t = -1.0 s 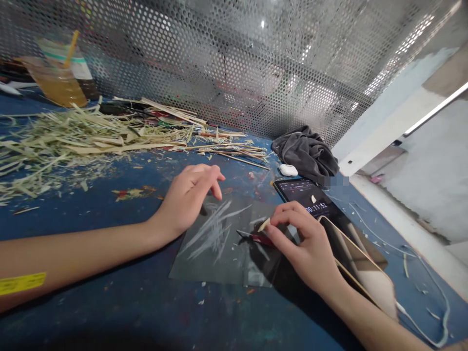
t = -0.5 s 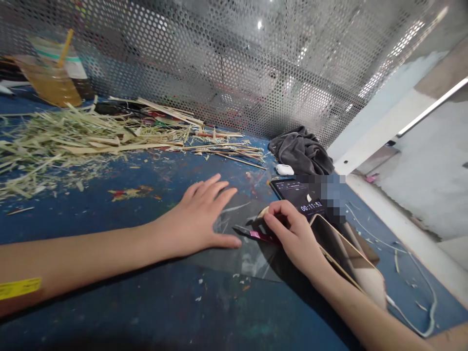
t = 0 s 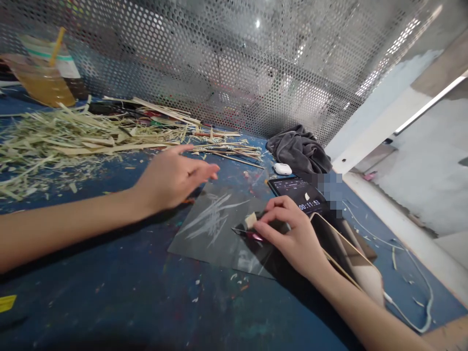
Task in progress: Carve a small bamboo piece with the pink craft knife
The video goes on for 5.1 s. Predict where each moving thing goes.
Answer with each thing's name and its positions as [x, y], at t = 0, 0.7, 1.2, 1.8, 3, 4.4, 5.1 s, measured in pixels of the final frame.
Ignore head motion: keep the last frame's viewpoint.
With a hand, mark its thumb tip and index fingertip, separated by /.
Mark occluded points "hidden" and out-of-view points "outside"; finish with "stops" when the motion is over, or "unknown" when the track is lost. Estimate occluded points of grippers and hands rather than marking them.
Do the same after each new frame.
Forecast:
pink craft knife: [256, 237] [276, 207] [291, 204] [252, 263] [256, 259] [260, 268] [258, 274]
small pale bamboo piece: [250, 220] [246, 252] [246, 265] [229, 267] [228, 273] stops
right hand: [257, 222]/[259, 229] [284, 219]/[284, 224] [289, 219]/[297, 215] [250, 268]/[241, 266] [259, 270]/[239, 267] [264, 284]/[243, 271] [266, 286]/[241, 274]

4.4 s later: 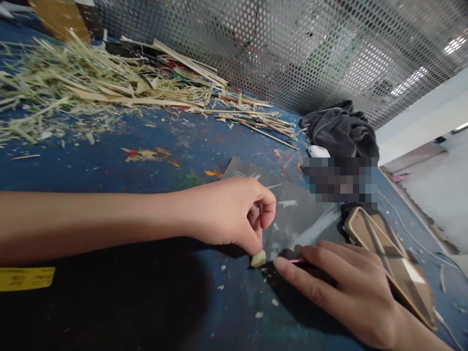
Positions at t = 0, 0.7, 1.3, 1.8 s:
right hand: [297, 280]/[273, 261] [301, 284]/[270, 264] [306, 292]/[268, 262] [290, 268]/[271, 253]

